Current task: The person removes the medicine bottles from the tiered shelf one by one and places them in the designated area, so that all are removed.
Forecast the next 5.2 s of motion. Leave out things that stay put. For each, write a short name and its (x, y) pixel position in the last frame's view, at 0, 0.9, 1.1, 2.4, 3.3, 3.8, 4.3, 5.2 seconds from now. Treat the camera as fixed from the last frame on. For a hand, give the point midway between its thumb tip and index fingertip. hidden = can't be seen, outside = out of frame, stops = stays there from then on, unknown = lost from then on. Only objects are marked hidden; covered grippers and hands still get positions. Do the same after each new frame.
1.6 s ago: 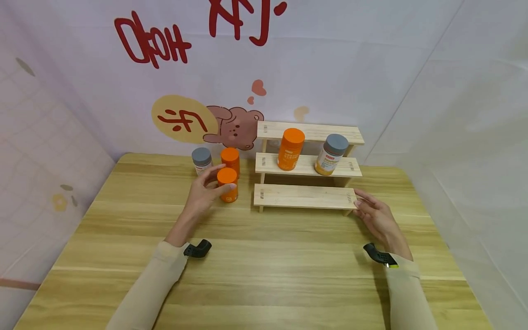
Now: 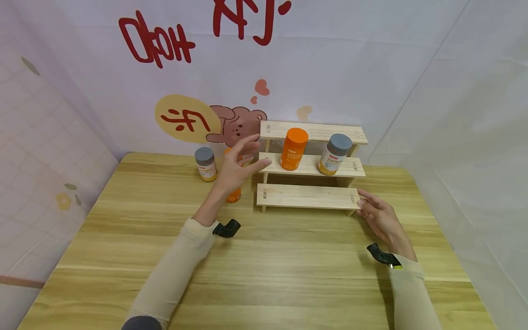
orange medicine bottle: (294, 149) (295, 149) (294, 149) (290, 154) (272, 161) (257, 162) (242, 162) (207, 164)
left hand: (261, 149) (291, 142) (295, 141) (294, 146) (273, 155) (258, 155) (243, 155) (205, 157)

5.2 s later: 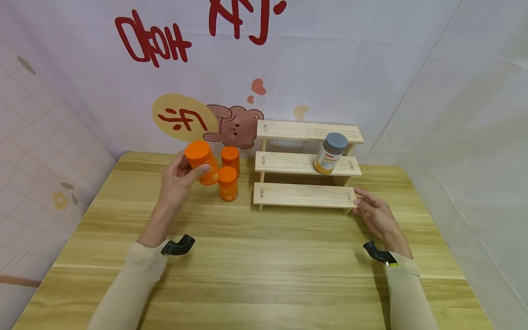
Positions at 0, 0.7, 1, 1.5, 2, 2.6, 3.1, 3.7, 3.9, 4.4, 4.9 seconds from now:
orange medicine bottle: (202, 162) (194, 174) (193, 180) (194, 184) stops
left hand: (202, 156) (193, 167) (193, 173) (194, 179) (191, 177) (184, 164) (196, 154) (228, 153) (239, 153) (263, 152) (283, 149)

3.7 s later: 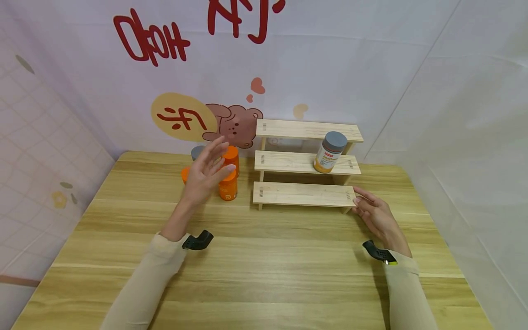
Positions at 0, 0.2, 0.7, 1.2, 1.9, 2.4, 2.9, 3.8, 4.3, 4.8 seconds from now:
white-labeled bottle with gray cap: (330, 152) (330, 152) (330, 152) (330, 152) (330, 152) (330, 152) (330, 152) (316, 157) (304, 159) (283, 161)
left hand: (227, 152) (239, 152) (263, 151) (282, 148) (310, 147) (328, 143) (334, 146) (321, 151) (308, 153) (284, 157)

